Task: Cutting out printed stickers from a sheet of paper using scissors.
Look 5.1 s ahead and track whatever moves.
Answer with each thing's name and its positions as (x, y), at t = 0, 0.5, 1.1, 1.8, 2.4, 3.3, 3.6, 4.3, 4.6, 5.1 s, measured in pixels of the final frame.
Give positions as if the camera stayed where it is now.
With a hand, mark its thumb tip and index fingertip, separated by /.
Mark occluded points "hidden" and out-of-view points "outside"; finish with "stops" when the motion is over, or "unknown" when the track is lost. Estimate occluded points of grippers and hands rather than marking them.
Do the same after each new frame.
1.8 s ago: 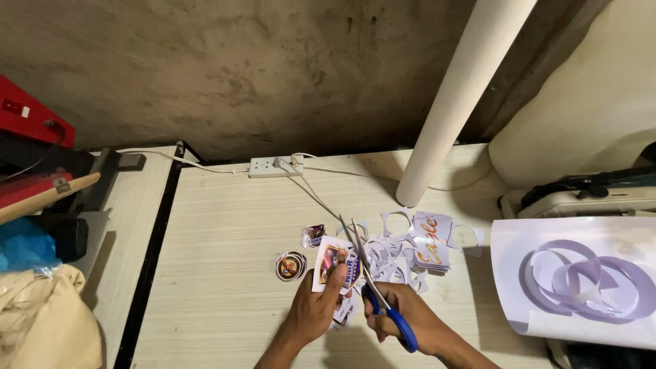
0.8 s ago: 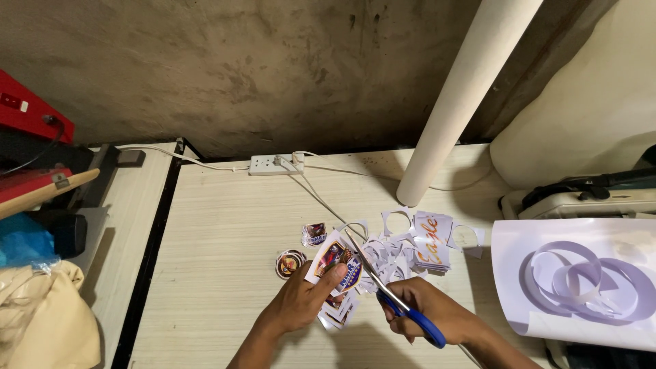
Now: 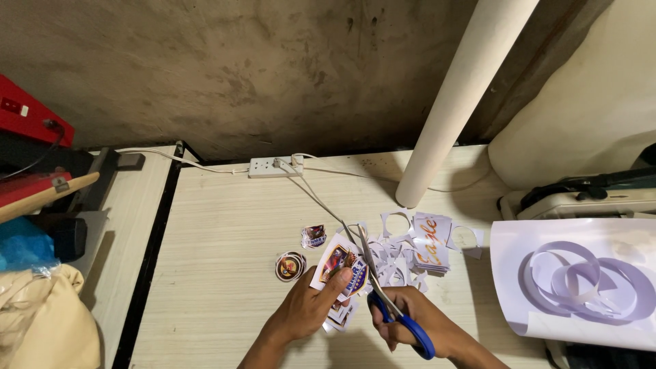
printed NMR 1 sticker: (340, 268) (344, 266) (342, 267) (336, 251) (341, 252) (345, 251) (349, 237) (355, 239) (358, 243) (367, 254)
left hand: (348, 272)/(355, 281) (351, 270)/(357, 283) (348, 273)/(353, 279) (338, 257)/(354, 264) (343, 255)/(351, 273) (348, 254)/(355, 257) (341, 257)/(354, 268) (342, 256)/(344, 274) (341, 251)/(344, 265) (344, 250)/(337, 266)
right hand: (381, 332)/(384, 324) (377, 325)/(379, 319) (390, 332)/(391, 322) (361, 322)/(366, 319) (370, 327)/(373, 319) (392, 332)/(392, 324) (371, 325)/(376, 320) (374, 331)/(378, 322) (379, 336)/(383, 327) (380, 343)/(385, 334)

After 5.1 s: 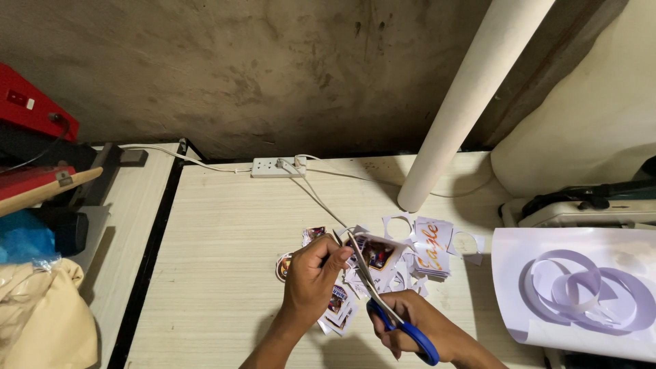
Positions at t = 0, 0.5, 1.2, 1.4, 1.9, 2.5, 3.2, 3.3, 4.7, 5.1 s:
blue-handled scissors: (377, 298) (378, 297) (382, 297) (380, 298) (384, 296) (382, 296) (384, 296) (385, 296) (399, 298) (400, 296)
printed NMR 1 sticker: (371, 253) (377, 254) (370, 242) (370, 247) (359, 246) (355, 256) (355, 260) (357, 261) (352, 271) (353, 270)
left hand: (348, 248)/(341, 265) (352, 252)/(344, 262) (354, 260)/(343, 271) (352, 252)/(342, 266) (354, 263)/(355, 270) (362, 271)/(369, 282) (354, 264)/(363, 258) (358, 266)/(368, 261) (353, 266)/(360, 274) (354, 267)/(361, 281)
right hand: (382, 342)/(386, 334) (385, 338)/(386, 330) (382, 337)/(384, 328) (385, 339)/(383, 331) (383, 333)/(384, 327) (375, 332)/(374, 324) (374, 330)/(379, 327) (375, 329)/(378, 325) (409, 339)/(413, 331) (406, 340)/(408, 326)

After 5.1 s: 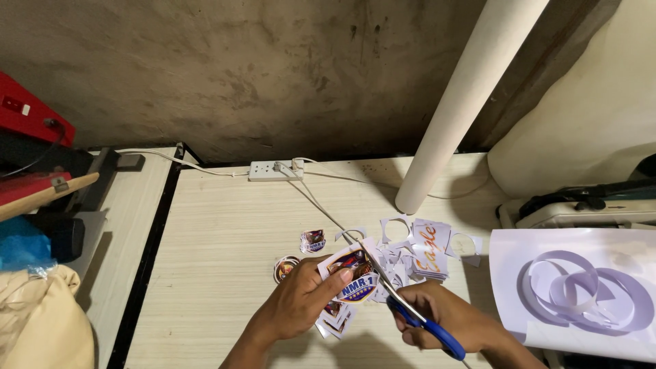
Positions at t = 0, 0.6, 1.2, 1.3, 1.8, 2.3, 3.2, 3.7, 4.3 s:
blue-handled scissors: (398, 298) (396, 296) (391, 303) (391, 304) (396, 300) (391, 306) (399, 297) (374, 297) (375, 297)
printed NMR 1 sticker: (351, 273) (354, 276) (363, 276) (363, 278) (360, 279) (366, 277) (358, 276) (343, 261) (343, 268)
left hand: (351, 270)/(358, 283) (355, 275)/(358, 289) (360, 279)/(376, 284) (361, 280)/(375, 287) (358, 280)/(369, 293) (364, 282)/(380, 291) (358, 275)/(373, 256) (355, 272)/(365, 282) (343, 271)/(357, 277)
right hand: (405, 342)/(406, 328) (404, 342)/(402, 323) (383, 339)/(383, 326) (382, 338)/(382, 326) (396, 337)/(399, 329) (382, 338)/(385, 331) (406, 338)/(406, 326) (363, 325)/(366, 322) (370, 331)/(372, 323)

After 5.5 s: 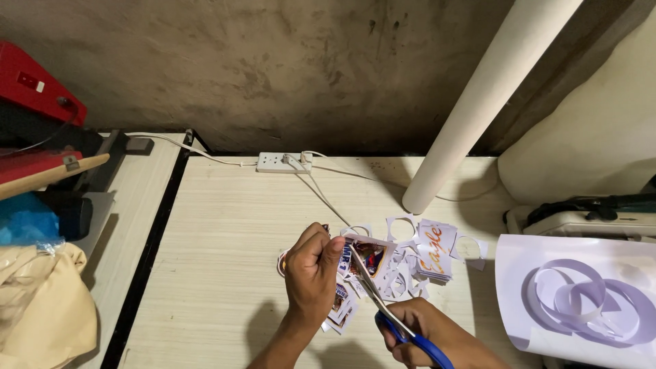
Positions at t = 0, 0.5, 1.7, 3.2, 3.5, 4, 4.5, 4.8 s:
blue-handled scissors: (383, 307) (382, 308) (392, 295) (391, 295) (392, 293) (394, 293) (396, 293) (400, 297)
left hand: (342, 236)/(326, 261) (340, 235)/(326, 260) (362, 273)/(372, 279) (363, 273)/(375, 276) (349, 259)/(367, 259) (353, 260)/(369, 262) (354, 263)/(372, 265) (349, 262)/(365, 272)
right hand: (398, 354)/(402, 346) (398, 353)/(403, 347) (390, 333)/(391, 327) (386, 327)/(383, 324) (389, 329)/(394, 330) (388, 330)/(390, 322) (391, 331)/(395, 324) (404, 337)/(405, 329)

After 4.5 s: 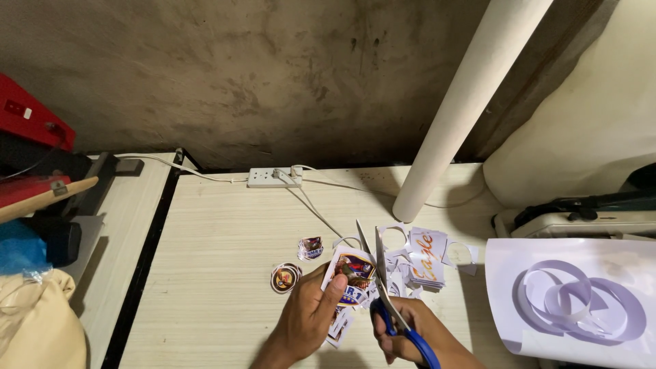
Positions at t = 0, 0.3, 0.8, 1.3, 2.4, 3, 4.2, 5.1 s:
blue-handled scissors: (387, 302) (391, 306) (397, 307) (400, 307) (370, 310) (371, 312) (380, 306) (387, 314)
printed NMR 1 sticker: (351, 275) (347, 274) (345, 274) (346, 273) (342, 274) (342, 276) (348, 288) (340, 274)
left hand: (343, 275)/(361, 276) (338, 274)/(355, 283) (338, 270)/(339, 299) (338, 267)/(349, 291) (344, 274)/(358, 280) (345, 274)/(360, 283) (351, 285)/(368, 291) (341, 263)/(348, 280)
right hand: (383, 341)/(387, 334) (396, 346)/(397, 338) (405, 346)/(407, 340) (409, 346)/(411, 339) (358, 343)/(359, 334) (370, 346)/(372, 345) (377, 341)/(378, 337) (391, 356)/(395, 348)

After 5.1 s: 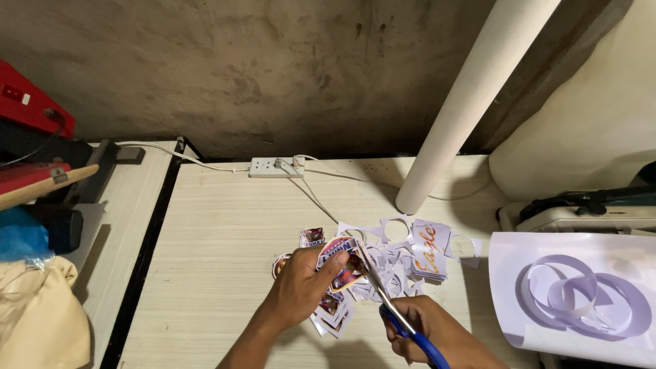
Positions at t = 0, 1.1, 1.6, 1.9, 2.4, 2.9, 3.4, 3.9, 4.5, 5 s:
blue-handled scissors: (391, 305) (391, 303) (393, 301) (394, 303) (396, 298) (397, 295) (385, 290) (390, 292) (395, 298) (400, 302)
printed NMR 1 sticker: (343, 264) (355, 274) (366, 280) (372, 282) (358, 274) (354, 271) (356, 269) (353, 269) (346, 268) (346, 269)
left hand: (345, 253)/(352, 271) (358, 265)/(365, 280) (367, 278)/(380, 289) (374, 282)/(381, 300) (356, 262)/(369, 269) (353, 259)/(368, 263) (353, 261)/(365, 272) (352, 261)/(362, 263) (351, 255)/(357, 266) (354, 257)/(351, 270)
right hand: (394, 347)/(397, 339) (393, 345)/(389, 334) (387, 340)/(383, 329) (377, 335)/(377, 322) (396, 337)/(399, 329) (403, 335)/(406, 324) (381, 325)/(384, 319) (392, 333)/(394, 324) (407, 344)/(409, 330) (413, 345)/(417, 332)

